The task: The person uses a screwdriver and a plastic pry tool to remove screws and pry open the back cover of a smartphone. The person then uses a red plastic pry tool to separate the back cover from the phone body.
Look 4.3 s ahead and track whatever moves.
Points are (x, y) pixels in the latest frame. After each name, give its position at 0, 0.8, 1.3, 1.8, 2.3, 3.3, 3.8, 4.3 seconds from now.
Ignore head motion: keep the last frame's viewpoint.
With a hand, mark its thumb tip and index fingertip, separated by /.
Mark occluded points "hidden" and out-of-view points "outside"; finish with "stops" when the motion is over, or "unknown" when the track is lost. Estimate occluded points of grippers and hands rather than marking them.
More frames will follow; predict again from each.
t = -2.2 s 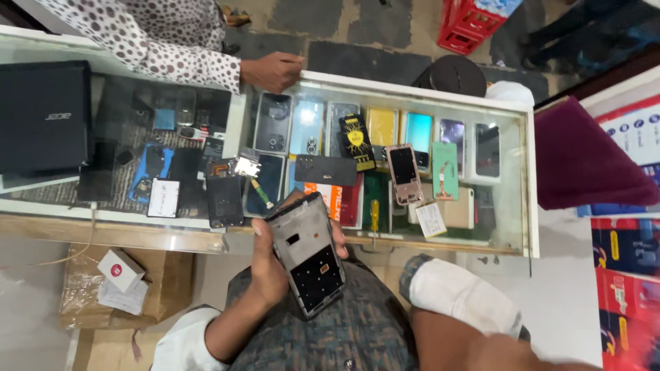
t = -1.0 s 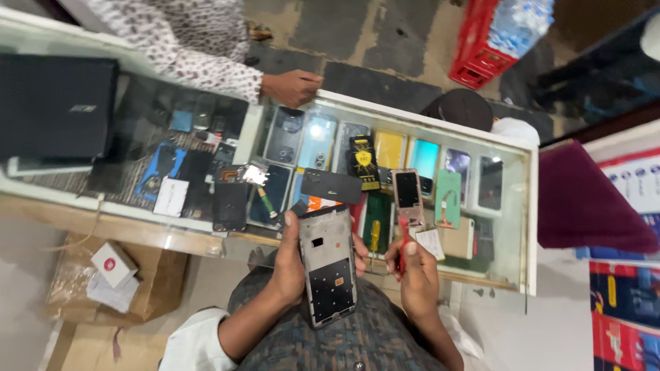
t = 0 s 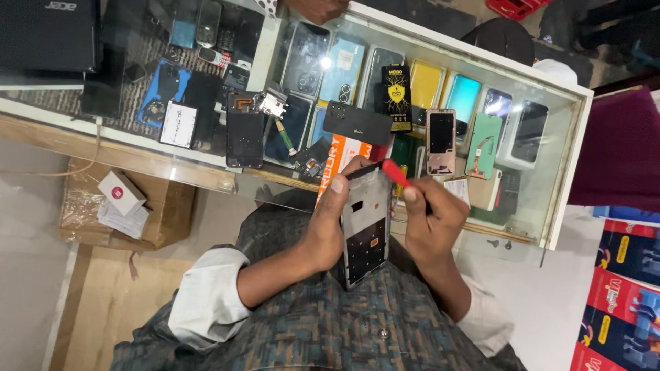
smartphone body frame: (365, 223) (344, 224) (344, 216) (355, 215) (317, 188) (362, 208) (350, 187) (302, 184)
red toothbrush: (406, 185) (387, 230) (457, 210) (412, 235) (400, 192) (414, 172) stops
yellow-handled screwdriver: (400, 185) (400, 185) (400, 185) (400, 185) (400, 185) (423, 180) (421, 195) (359, 192)
left hand: (335, 177)/(384, 173) (299, 183)/(350, 173) (287, 151)/(357, 162) (294, 153)/(377, 161) (328, 191)/(327, 183) (372, 227)/(372, 197) (365, 207)/(361, 197) (313, 196)/(307, 188)
right hand: (408, 189)/(408, 192) (390, 226)/(388, 231) (456, 211)/(439, 218) (392, 244)/(391, 249) (392, 204)/(391, 203) (417, 190)/(417, 171) (388, 195)/(394, 204) (340, 205)/(348, 178)

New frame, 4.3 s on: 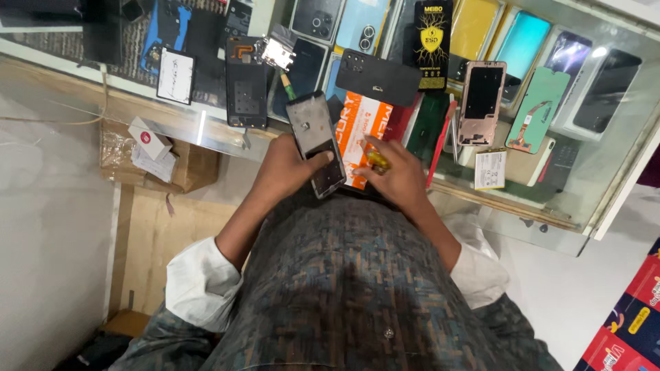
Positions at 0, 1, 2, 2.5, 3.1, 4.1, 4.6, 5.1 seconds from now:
smartphone body frame: (316, 144) (353, 152) (359, 147) (361, 149) (362, 150) (357, 151) stops
yellow-handled screwdriver: (375, 159) (407, 207) (387, 204) (386, 199) (385, 202) (383, 198) (384, 212) (380, 202)
left hand: (326, 159)/(321, 149) (361, 160)/(356, 153) (372, 156)/(359, 154) (372, 159)/(362, 156) (371, 162)/(361, 157) (371, 161)/(362, 156) (370, 158)/(360, 149) (372, 155)/(364, 149)
right hand: (356, 169)/(368, 139) (394, 193)/(400, 184) (381, 183)/(385, 177) (379, 189)/(384, 181) (380, 193)/(386, 186) (375, 190)/(382, 180) stops

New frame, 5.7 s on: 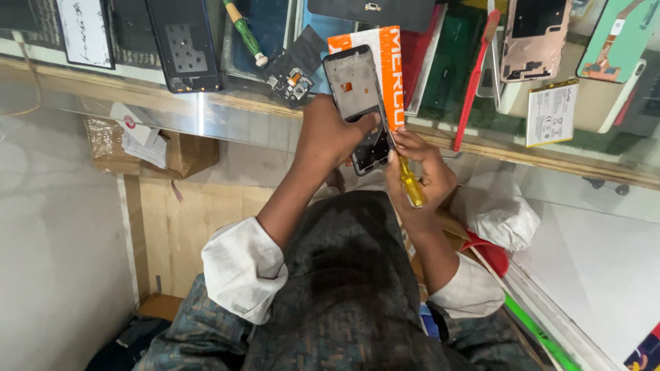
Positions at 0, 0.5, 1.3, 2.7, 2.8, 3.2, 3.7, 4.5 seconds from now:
smartphone body frame: (358, 107) (353, 105) (354, 106) (347, 100) stops
yellow-handled screwdriver: (408, 180) (400, 168) (399, 182) (385, 141) (384, 131) (388, 143) (385, 132) (384, 120)
left hand: (376, 118)/(365, 111) (371, 118)/(358, 116) (371, 115)/(358, 111) (362, 107)/(355, 102) (362, 110)/(354, 107) (361, 112)/(352, 106) (359, 110)/(352, 109) (361, 105)/(352, 100)
right hand: (392, 152)/(402, 150) (390, 140)/(395, 142) (391, 139)/(395, 129) (374, 110)/(380, 103) (373, 110)/(379, 97) (372, 108)/(379, 99) (369, 104)/(377, 95) (368, 102)/(377, 88)

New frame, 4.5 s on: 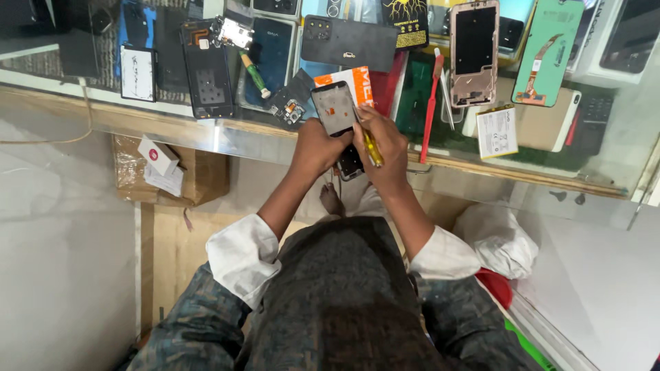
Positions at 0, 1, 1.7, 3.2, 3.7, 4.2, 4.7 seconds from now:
yellow-handled screwdriver: (369, 144) (354, 171) (365, 170) (367, 161) (355, 160) (355, 172) (356, 157)
left hand: (352, 134)/(345, 131) (359, 131)/(351, 130) (358, 132)/(352, 126) (358, 132)/(352, 125) (359, 133)/(350, 131) (363, 131)/(356, 121) (361, 132)/(357, 124)
right hand: (356, 130)/(362, 118) (365, 127)/(370, 124) (362, 128)/(368, 119) (362, 126)/(368, 122) (368, 131)/(373, 118) (369, 127)/(373, 113) (365, 124)/(371, 114)

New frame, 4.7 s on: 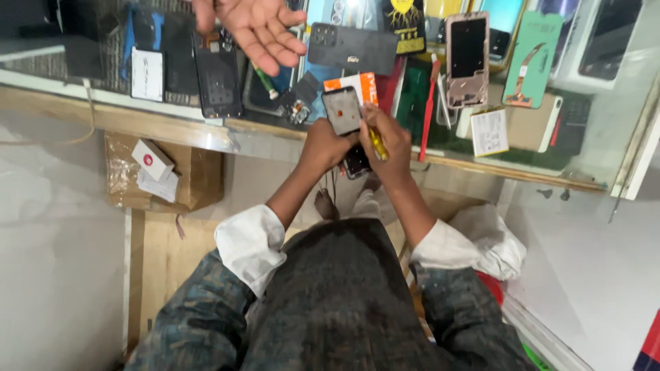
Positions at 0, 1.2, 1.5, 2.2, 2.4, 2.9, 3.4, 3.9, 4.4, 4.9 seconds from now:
smartphone body frame: (345, 129) (365, 154) (394, 202) (386, 146) (375, 138) (364, 161) (375, 194) (400, 204) (399, 214) (394, 217)
yellow-handled screwdriver: (376, 141) (405, 108) (399, 84) stops
left hand: (360, 136)/(354, 128) (383, 158)/(379, 139) (423, 219)/(420, 182) (407, 172)/(398, 163) (390, 171)/(390, 151) (385, 178)/(394, 145) (374, 142)/(388, 97) (417, 145)/(440, 91) (424, 160)/(441, 121) (422, 163)/(436, 127)
right hand: (364, 127)/(370, 117) (398, 123)/(410, 131) (414, 104)/(416, 104) (423, 97)/(426, 94) (415, 103)/(424, 93) (426, 123)/(434, 110) (426, 156)/(437, 142) (474, 152)/(464, 158) (469, 168)/(466, 170) (466, 174)/(463, 174)

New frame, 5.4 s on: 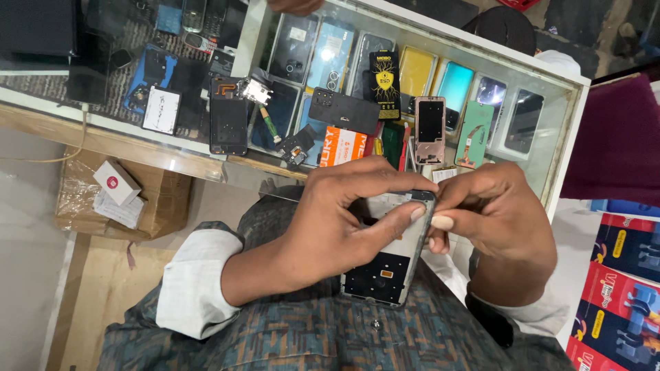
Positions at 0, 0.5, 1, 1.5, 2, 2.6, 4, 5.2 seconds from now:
smartphone body frame: (387, 247) (385, 243) (385, 246) (381, 248) (379, 242) (375, 242) (343, 239) (300, 235)
left hand: (419, 210)/(429, 182) (415, 204)/(425, 179) (416, 210)/(426, 186) (412, 211)/(422, 187) (408, 201)/(418, 180) (401, 201)/(411, 181) (338, 190)/(346, 150) (293, 215)/(321, 199)
right hand: (444, 217)/(440, 216) (441, 209)/(437, 206) (440, 210)/(436, 211) (434, 210)/(430, 211) (430, 202)/(428, 206) (424, 204)/(420, 206) (371, 226)/(369, 208) (396, 171)/(407, 157)

